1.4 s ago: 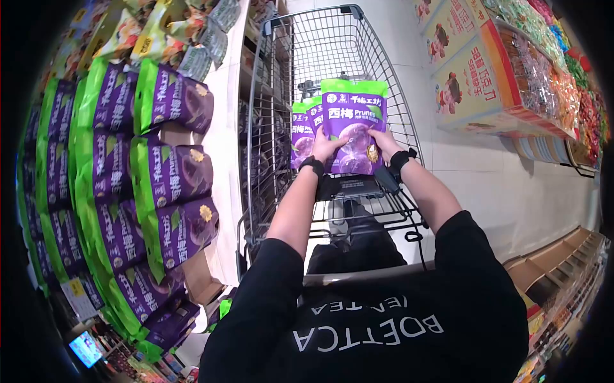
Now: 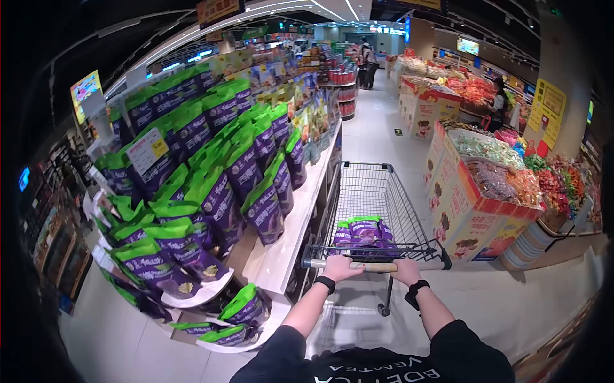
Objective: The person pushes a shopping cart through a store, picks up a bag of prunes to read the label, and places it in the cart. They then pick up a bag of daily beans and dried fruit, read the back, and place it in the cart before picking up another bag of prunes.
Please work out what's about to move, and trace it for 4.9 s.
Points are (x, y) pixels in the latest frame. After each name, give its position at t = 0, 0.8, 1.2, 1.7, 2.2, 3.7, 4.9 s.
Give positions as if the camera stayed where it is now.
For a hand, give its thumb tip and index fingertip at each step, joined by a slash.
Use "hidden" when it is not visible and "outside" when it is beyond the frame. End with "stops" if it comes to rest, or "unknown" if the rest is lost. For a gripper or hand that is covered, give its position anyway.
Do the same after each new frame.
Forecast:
metal wire shopping cart: (372, 218) (372, 332) outside outside outside hidden (124, 368)
left hand: (362, 268)/(346, 268) outside/(330, 382) outside outside unknown
right hand: (392, 273)/(395, 268) (403, 379)/(408, 373) outside unknown

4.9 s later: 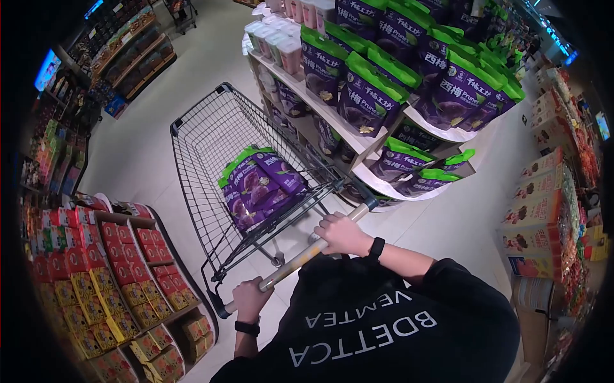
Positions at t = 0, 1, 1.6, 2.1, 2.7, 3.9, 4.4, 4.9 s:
metal wire shopping cart: (257, 177) (285, 206) stops
purple and green prune bag: (367, 98) (379, 93) (402, 93) (413, 136) (400, 142) (332, 174) (358, 166) (364, 170)
left hand: (271, 286)/(263, 288) (369, 102)/(348, 84) (412, 111)/(392, 88) (424, 160)/(402, 139) (405, 180)/(379, 157) (316, 222)/(303, 201) (331, 192)/(323, 193) (336, 188)/(332, 187)
right hand: (327, 246)/(325, 235) (392, 101)/(394, 101) (437, 123)/(431, 110) (449, 161)/(440, 155) (430, 171)/(426, 162) (390, 206)/(380, 172) (410, 195)/(399, 167) (418, 195)/(405, 170)

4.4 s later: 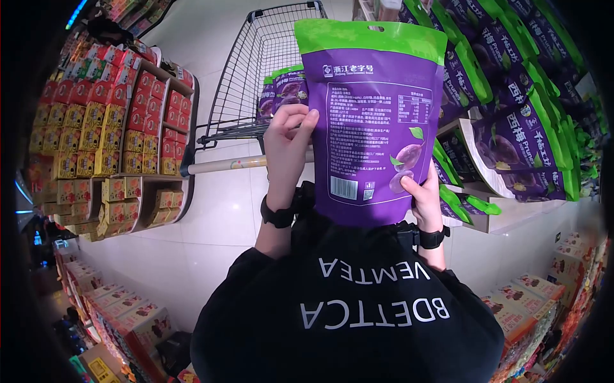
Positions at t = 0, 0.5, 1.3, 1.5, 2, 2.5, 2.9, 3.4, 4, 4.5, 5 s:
purple and green prune bag: (372, 123) (376, 131) (372, 137) (371, 137) (366, 127) (364, 127) (361, 129) (357, 131) (359, 130) (361, 129) (415, 108)
left hand: (314, 114)/(310, 114) (315, 109)/(316, 108) (309, 94)/(296, 103) (308, 106)/(295, 91) (351, 207)/(327, 150) (347, 203)/(325, 151) (345, 202)/(323, 151) (344, 209)/(324, 151) (345, 207)/(320, 144) (337, 205)/(315, 150) (354, 204)/(334, 145)
right hand: (399, 181)/(409, 149) (408, 187)/(413, 156) (404, 193)/(410, 163) (403, 195)/(407, 162) (399, 188)/(406, 153) (400, 186)/(407, 149) (403, 187)/(406, 148) (402, 182)/(404, 146) (402, 183)/(404, 148) (404, 190)/(406, 151) (398, 178)/(423, 147)

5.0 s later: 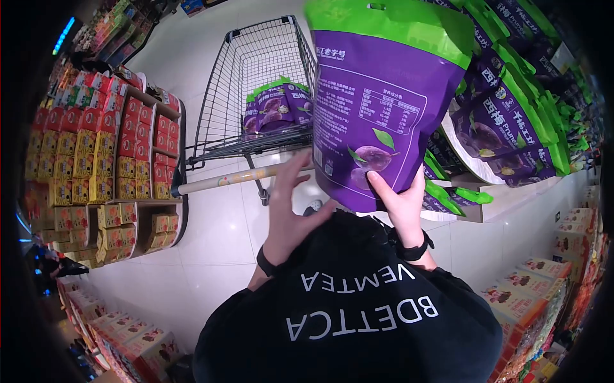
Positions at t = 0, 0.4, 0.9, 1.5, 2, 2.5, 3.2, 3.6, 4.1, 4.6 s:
purple and green prune bag: (379, 105) (303, 122) (346, 129) (372, 128) (323, 106) (328, 90) (365, 78) (314, 92) (327, 98) (303, 83)
left hand: (332, 206)/(305, 151) (298, 193)/(304, 171) (322, 194)/(326, 172) (371, 199)/(354, 162) (300, 175)/(262, 128) (308, 152)/(270, 109) (330, 138)/(280, 97) (303, 156)/(315, 129) (281, 170)/(301, 132) (341, 127)/(293, 88)
right hand: (371, 175)/(393, 142) (364, 186)/(376, 148) (387, 186)/(397, 150) (424, 195)/(434, 157) (356, 152)/(359, 120) (365, 131)/(365, 103) (383, 129)/(395, 99) (375, 156)/(380, 100) (375, 155)/(399, 98) (355, 148)/(355, 90)

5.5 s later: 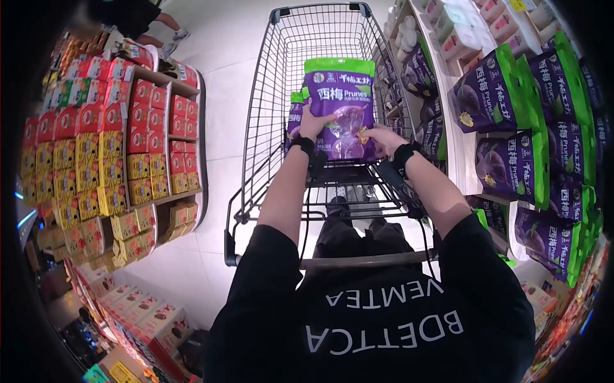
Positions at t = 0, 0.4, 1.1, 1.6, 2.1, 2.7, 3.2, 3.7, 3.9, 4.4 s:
metal wire shopping cart: (326, 124) (326, 124) (344, 193) (342, 227) (350, 269) (387, 278) (392, 279) (399, 265) stops
purple and green prune bag: (342, 109) (344, 128) (358, 219) stops
purple and green prune bag: (476, 264) (476, 264) (476, 264) (476, 264) (476, 264) (476, 264) (476, 264) (476, 264) (476, 263) (482, 286)
left hand: (337, 117)/(317, 104) (332, 133)/(327, 126) (343, 273)/(325, 263) (348, 311)/(330, 302) (352, 337)/(348, 334) (371, 346)/(366, 348) (380, 352)/(374, 353) (487, 315)/(491, 309) (487, 282)/(487, 277) (478, 301)/(475, 282)
right hand: (357, 134)/(362, 127) (362, 142)/(362, 142) (373, 275)/(380, 258) (388, 296)/(391, 289) (395, 331)/(398, 327) (411, 338)/(412, 335) (411, 353)/(417, 346) (490, 295)/(499, 290) (485, 282)/(494, 271) (515, 295)/(512, 291)

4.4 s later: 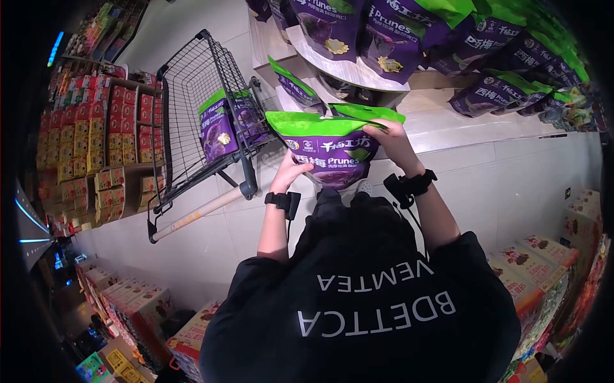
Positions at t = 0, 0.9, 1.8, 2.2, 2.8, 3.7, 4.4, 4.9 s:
purple and green prune bag: (328, 148) (357, 118) (302, 107) (322, 120) hidden (335, 129) (333, 126) (330, 125)
left hand: (314, 164)/(304, 140) (321, 186)/(302, 124) (335, 213)/(294, 144) (286, 187)/(301, 163) unknown
right hand: (366, 128)/(360, 126) (370, 178)/(378, 149) (338, 216)/(345, 166) (367, 198)/(398, 132) unknown

